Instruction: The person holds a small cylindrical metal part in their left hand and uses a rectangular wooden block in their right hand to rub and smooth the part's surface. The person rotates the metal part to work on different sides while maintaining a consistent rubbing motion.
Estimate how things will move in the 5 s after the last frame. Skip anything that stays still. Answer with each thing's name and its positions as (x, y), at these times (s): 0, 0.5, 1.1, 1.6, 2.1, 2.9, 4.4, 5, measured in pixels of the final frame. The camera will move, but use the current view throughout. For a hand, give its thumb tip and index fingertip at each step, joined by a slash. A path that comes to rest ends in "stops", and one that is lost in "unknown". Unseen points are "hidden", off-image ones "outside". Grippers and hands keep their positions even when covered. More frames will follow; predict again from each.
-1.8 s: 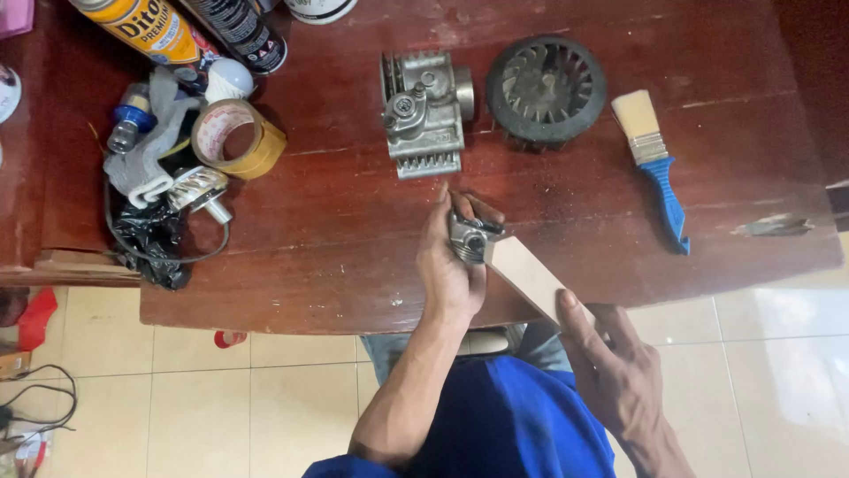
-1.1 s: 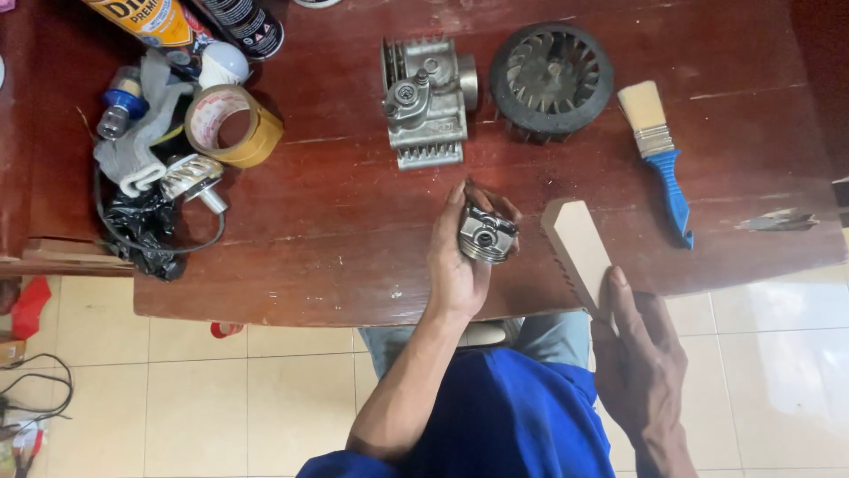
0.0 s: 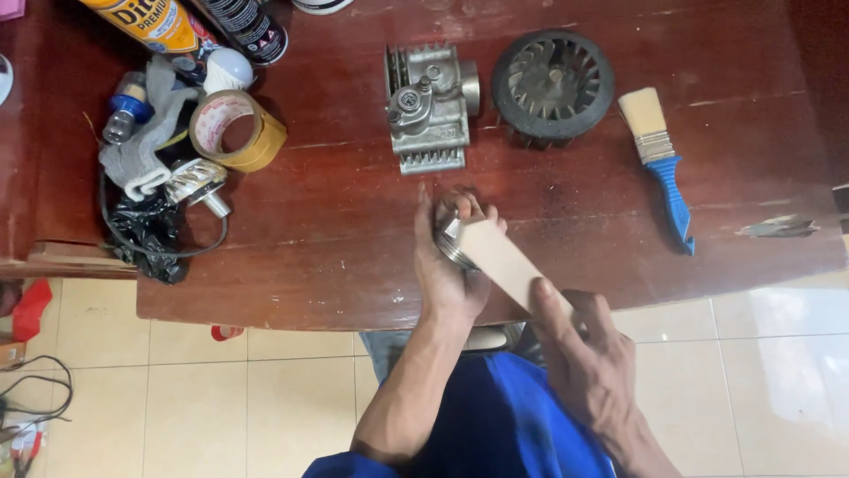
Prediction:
small metal piston: (455, 243) (477, 247) (499, 251) (475, 231) (465, 230) (462, 238) (497, 216) (517, 223)
wooden block wire brush: (511, 270) (510, 271) (547, 260) (539, 266) (527, 267) (667, 258) (555, 243) (556, 213)
left hand: (422, 193)/(460, 220) (459, 189)/(475, 212) (484, 203)/(483, 192) (455, 183)/(466, 194) (451, 180)/(463, 200) (450, 176)/(458, 215) (470, 180)/(506, 174) (494, 182)/(523, 190)
right hand: (541, 320)/(542, 289) (543, 320)/(542, 293) (564, 318)/(575, 282) (556, 323)/(565, 285) (546, 320)/(556, 284) (654, 317)/(688, 280) (553, 342)/(580, 283) (555, 314)/(578, 258)

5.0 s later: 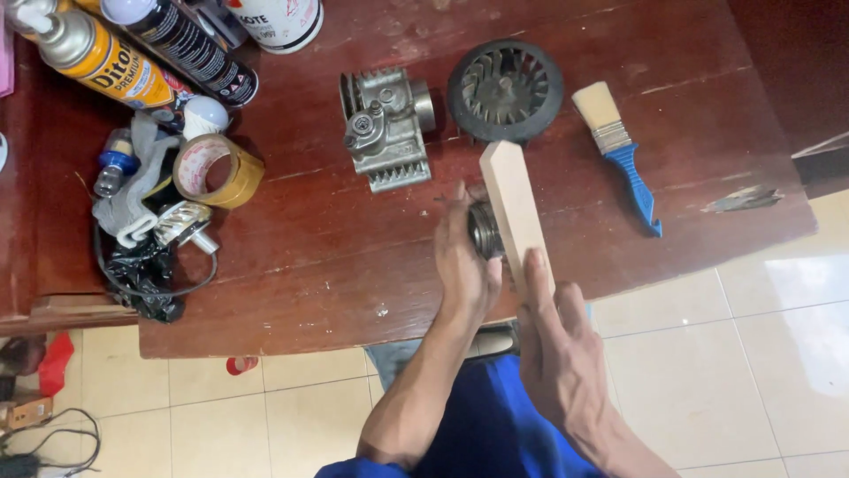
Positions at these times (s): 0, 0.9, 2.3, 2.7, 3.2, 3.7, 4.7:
small metal piston: (484, 230) (462, 226) (476, 238) (475, 234) (473, 248) (466, 253) (473, 243)
wooden block wire brush: (515, 216) (526, 202) (513, 153) (490, 150) (564, 200) (491, 246) (499, 207)
left hand: (457, 193)/(486, 198) (436, 187)/(475, 165) (443, 203)/(463, 175) (449, 200)/(473, 169) (470, 221)/(469, 185) (450, 218)/(460, 189) (449, 216)/(465, 198)
right hand: (526, 313)/(539, 257) (538, 306)/(552, 243) (519, 260)/(541, 189) (506, 253)/(513, 182) (561, 283)/(590, 218) (512, 334)/(524, 280) (517, 296)/(528, 238)

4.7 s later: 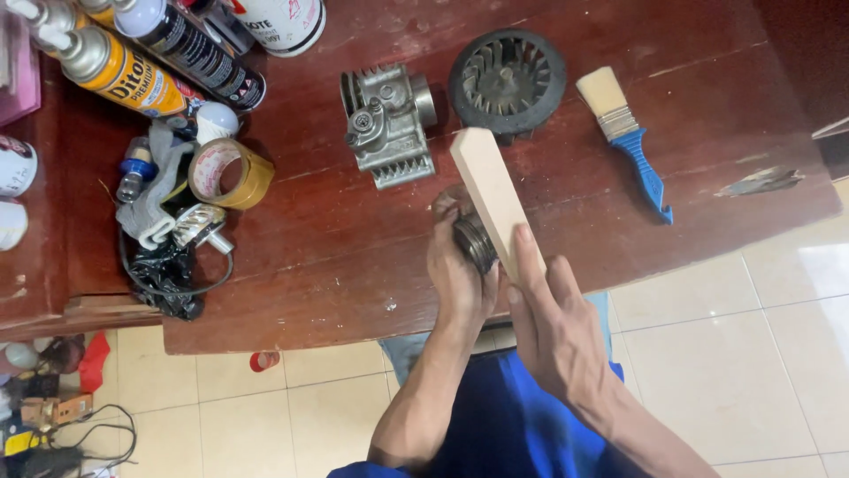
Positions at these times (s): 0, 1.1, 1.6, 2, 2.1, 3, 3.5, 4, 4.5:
small metal piston: (474, 240) (474, 249) (487, 247) (482, 253) (482, 258) (470, 250) (471, 255) (476, 249) (461, 239)
wooden block wire brush: (496, 203) (538, 254) (536, 228) (521, 234) (516, 247) (594, 210) (488, 234) (487, 211) (530, 226)
left hand: (450, 214)/(464, 196) (453, 207)/(489, 195) (466, 214)/(485, 212) (467, 211)/(493, 205) (469, 213)/(486, 213) (461, 213)/(501, 197) (453, 211)/(476, 193) (454, 215)/(475, 196) (420, 200)/(470, 182)
right hand: (517, 291)/(525, 233) (575, 305)/(568, 259) (569, 281)/(563, 236) (557, 296)/(549, 251) (554, 299)/(546, 254) (608, 279)/(631, 214) (508, 308)/(516, 254) (509, 289)/(519, 233) (550, 303)/(563, 244)

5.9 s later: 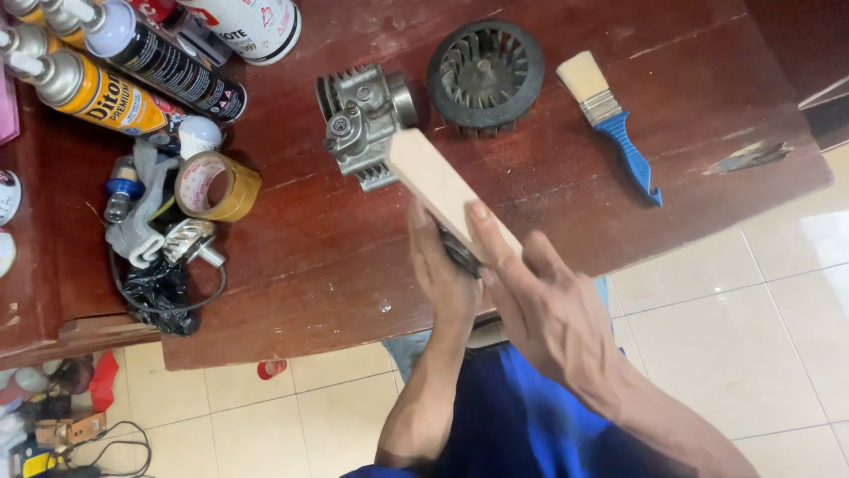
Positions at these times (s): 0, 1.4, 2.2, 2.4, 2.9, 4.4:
small metal piston: (459, 252) (472, 234) (477, 251) (450, 245) (443, 245) (461, 243)
wooden block wire brush: (448, 198) (539, 245) (487, 216) (471, 230) (483, 251) (534, 262)
left hand: (424, 227)/(418, 199) (428, 191)/(468, 213) (451, 210)/(460, 203) (418, 209)/(424, 196) (397, 207)/(434, 183) (430, 198)/(463, 180)
right hand: (494, 278)/(484, 212) (546, 330)/(578, 272) (523, 306)/(529, 258) (512, 315)/(512, 267) (519, 331)/(519, 282) (561, 343)/(567, 292)

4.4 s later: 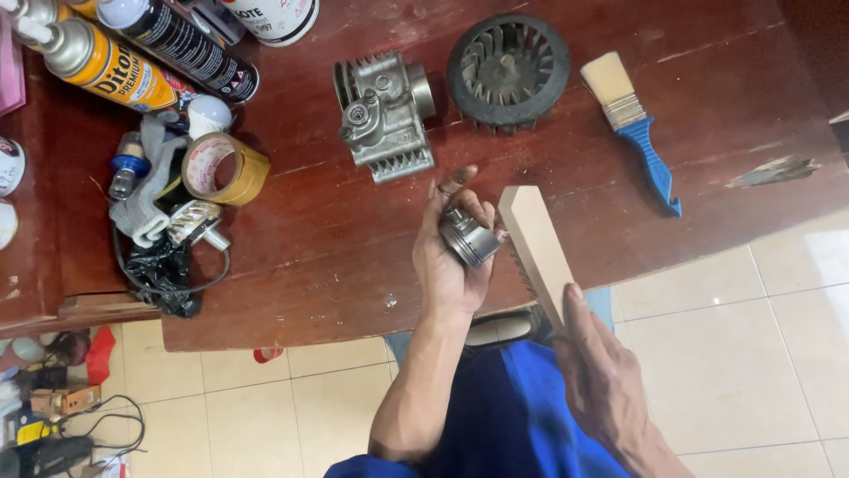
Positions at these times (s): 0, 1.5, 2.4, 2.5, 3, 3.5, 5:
small metal piston: (468, 236) (446, 251) (454, 257) (474, 258) (460, 257) hidden (458, 248)
wooden block wire brush: (541, 259) (474, 250) (481, 254) (483, 211) (462, 214) (460, 229) (507, 158)
left hand: (438, 189)/(474, 172) (435, 203)/(450, 180) (449, 218)/(458, 182) (442, 210)/(456, 200) (441, 218)/(453, 206) (450, 214)/(455, 210) (438, 196)/(478, 178)
right hand: (564, 343)/(574, 292) (517, 329)/(519, 286) (525, 333)/(525, 290) (526, 303)/(530, 252) (505, 304)/(507, 252) (505, 314)/(504, 268) (547, 267)/(556, 211)

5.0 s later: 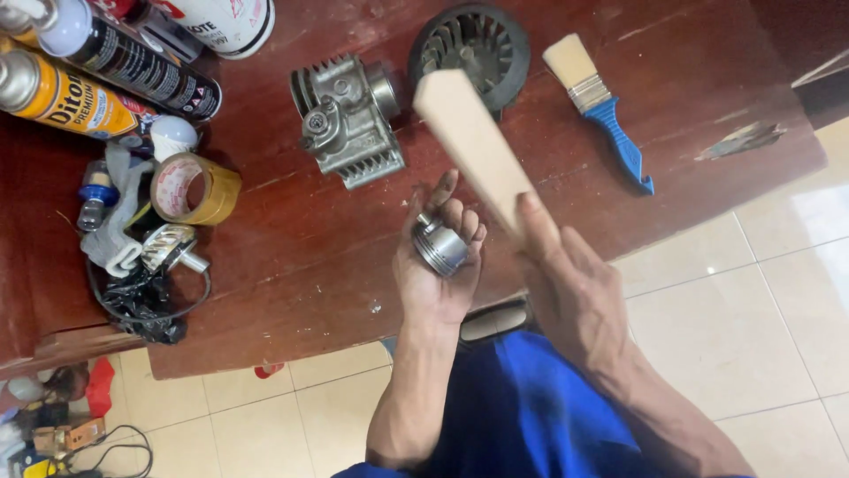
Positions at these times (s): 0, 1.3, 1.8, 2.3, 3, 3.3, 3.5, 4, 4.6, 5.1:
small metal piston: (439, 246) (453, 215) (444, 241) (448, 243) (458, 240) (461, 243) (448, 233) (421, 229) (434, 228) (452, 204)
wooden block wire brush: (478, 151) (558, 196) (519, 225) (470, 222) (485, 223) (589, 119) (534, 180) (463, 237) (580, 238) (576, 215)
left hand: (415, 196)/(453, 173) (416, 200)/(438, 176) (401, 201)/(448, 213) (412, 214)/(431, 204) (411, 204)/(447, 197) (412, 204)/(456, 211) (394, 197)/(448, 196) (377, 188)/(436, 173) (392, 190)/(436, 191) (414, 184)/(451, 168)
right hand: (528, 258)/(530, 201) (555, 299)/(587, 231) (544, 319)/(569, 255) (518, 305)/(516, 260) (517, 313)/(525, 267) (584, 265)/(616, 199) (558, 293)/(569, 235) (524, 315)/(515, 271) (612, 322)/(622, 273) (582, 314)/(609, 256)

